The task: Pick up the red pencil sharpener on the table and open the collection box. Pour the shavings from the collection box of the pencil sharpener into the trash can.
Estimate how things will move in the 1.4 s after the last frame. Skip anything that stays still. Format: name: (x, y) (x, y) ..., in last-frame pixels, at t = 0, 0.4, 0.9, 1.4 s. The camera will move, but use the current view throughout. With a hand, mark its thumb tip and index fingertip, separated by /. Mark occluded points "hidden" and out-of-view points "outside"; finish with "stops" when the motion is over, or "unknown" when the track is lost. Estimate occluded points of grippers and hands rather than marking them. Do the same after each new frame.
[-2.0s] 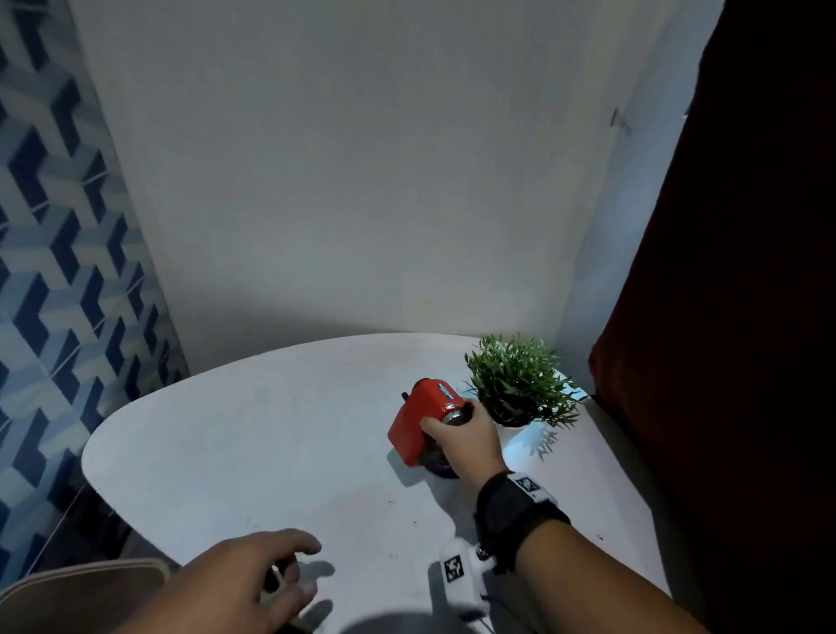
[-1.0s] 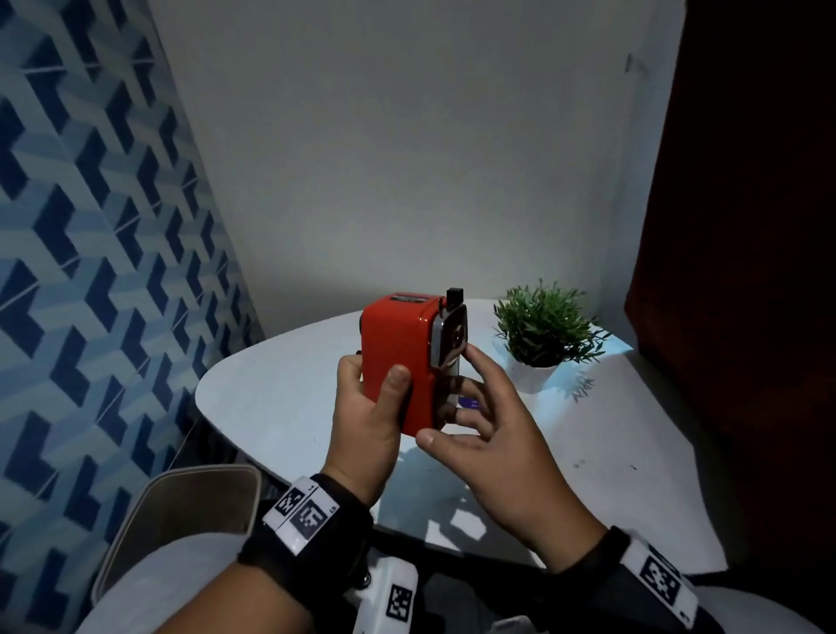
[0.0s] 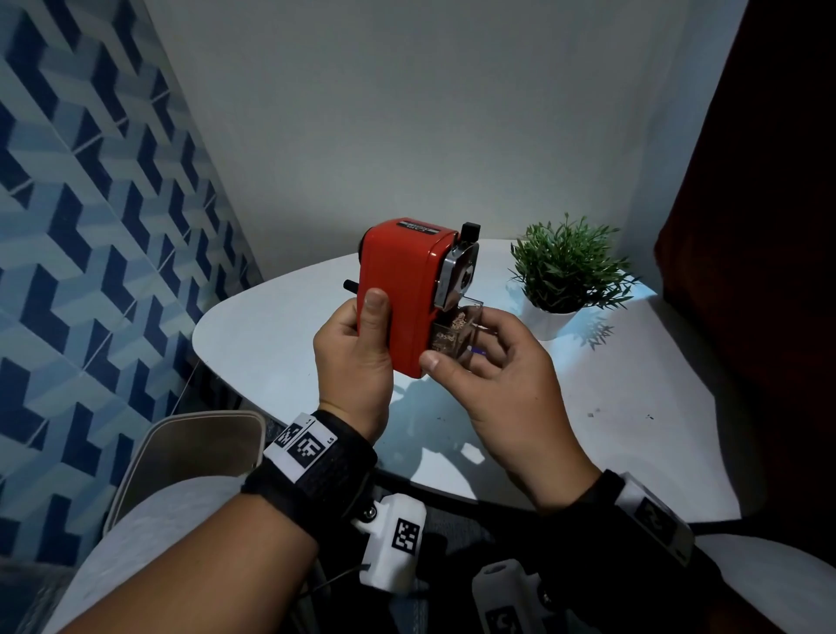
red pencil sharpener: (413, 294) (408, 290) (329, 260) (340, 271)
clear plastic shavings collection box: (455, 331) (457, 338) (483, 319) (464, 375)
left hand: (379, 287)/(397, 318) (370, 284)/(398, 313) (303, 258)/(333, 248) (292, 262)/(337, 255)
right hand: (428, 362)/(453, 317) (438, 369)/(469, 330) (479, 354)/(510, 320) (456, 406)/(480, 375)

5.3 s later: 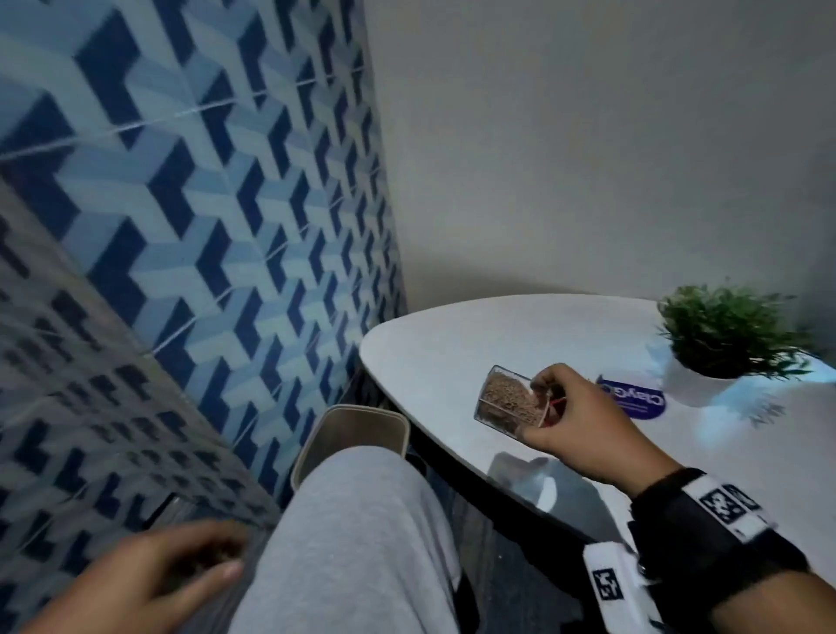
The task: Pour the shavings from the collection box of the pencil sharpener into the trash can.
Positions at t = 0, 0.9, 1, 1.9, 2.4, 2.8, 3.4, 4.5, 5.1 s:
clear plastic shavings collection box: hidden (322, 421) (314, 412) (327, 447) (332, 444) (337, 448) (336, 447) (329, 438) (353, 431)

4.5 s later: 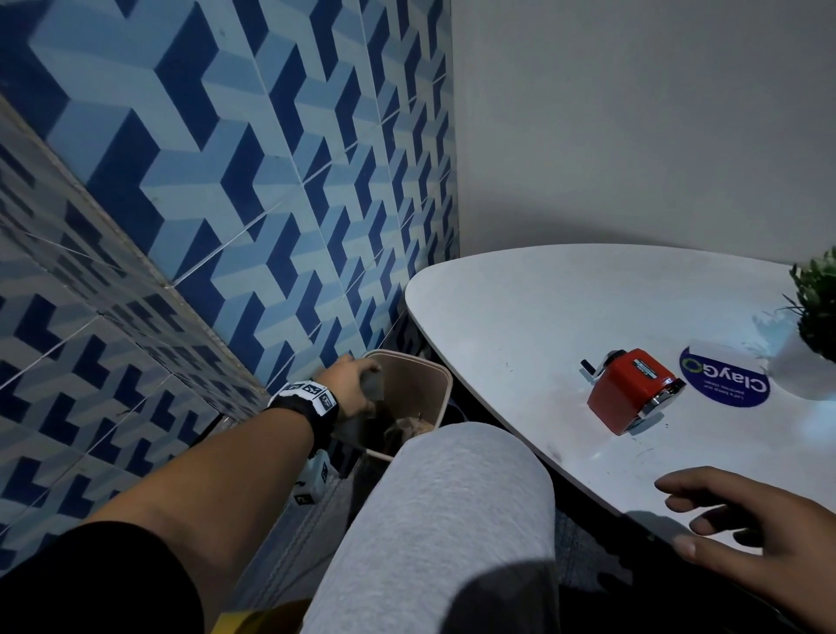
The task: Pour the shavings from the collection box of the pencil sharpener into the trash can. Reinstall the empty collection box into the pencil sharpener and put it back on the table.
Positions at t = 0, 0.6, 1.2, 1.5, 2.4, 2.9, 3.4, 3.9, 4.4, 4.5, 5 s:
red pencil sharpener: (631, 390) (631, 390) (631, 390) (631, 390) (631, 390) (631, 390) (628, 386) (657, 372) (724, 309) (716, 310) (749, 322)
clear plastic shavings collection box: (370, 384) (395, 381) (379, 381) (376, 383) (800, 312) outside outside (835, 421) outside outside outside
left hand: (375, 413)/(377, 371) (389, 404)/(403, 366) (380, 406)/(385, 366) (377, 408)/(382, 369) (785, 341)/(766, 257) (662, 369)/(648, 339) (635, 431)/(594, 378) (663, 400)/(643, 373) (727, 338)/(712, 317) (708, 343)/(706, 319) (746, 361)/(740, 332)
right hand: (679, 569)/(652, 484) (738, 574)/(665, 475) (691, 582)/(663, 486) (675, 584)/(653, 486) (769, 426)/(816, 334) outside (831, 441)/outside (814, 435)/outside (828, 416)/outside (827, 425)/outside (818, 413)/outside

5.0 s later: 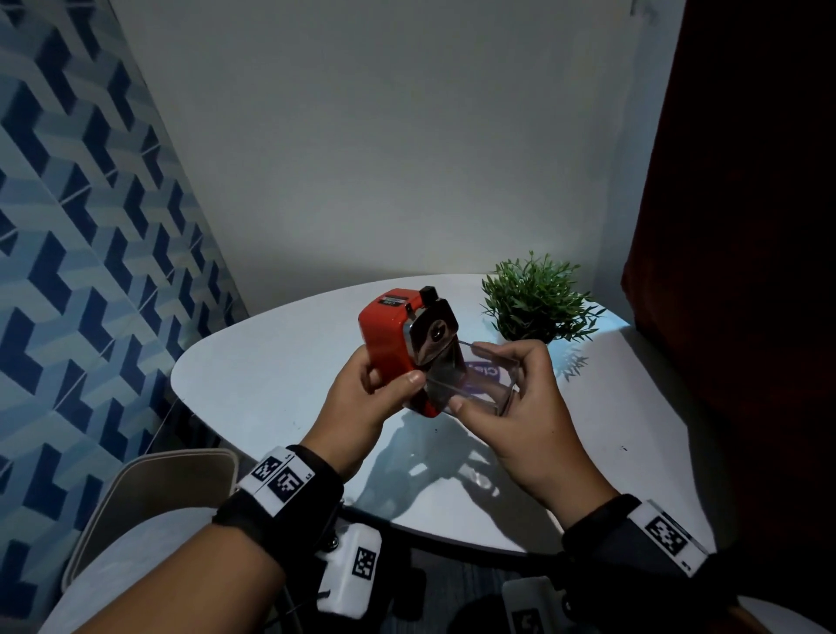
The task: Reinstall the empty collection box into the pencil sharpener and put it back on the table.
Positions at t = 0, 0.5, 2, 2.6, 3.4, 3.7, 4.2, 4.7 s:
red pencil sharpener: (410, 348) (422, 350) (437, 359) (406, 345) (451, 373) hidden hidden hidden
clear plastic shavings collection box: (470, 379) (465, 385) hidden (423, 386) (446, 407) hidden hidden hidden
left hand: (416, 379)/(412, 355) (396, 338)/(398, 362) (408, 349)/(410, 323) (384, 328)/(389, 318) (389, 443)/(389, 401) unknown
right hand: (451, 409)/(487, 364) (437, 398)/(471, 361) (408, 388)/(441, 338) (430, 390)/(423, 363) (443, 382)/(472, 357) unknown

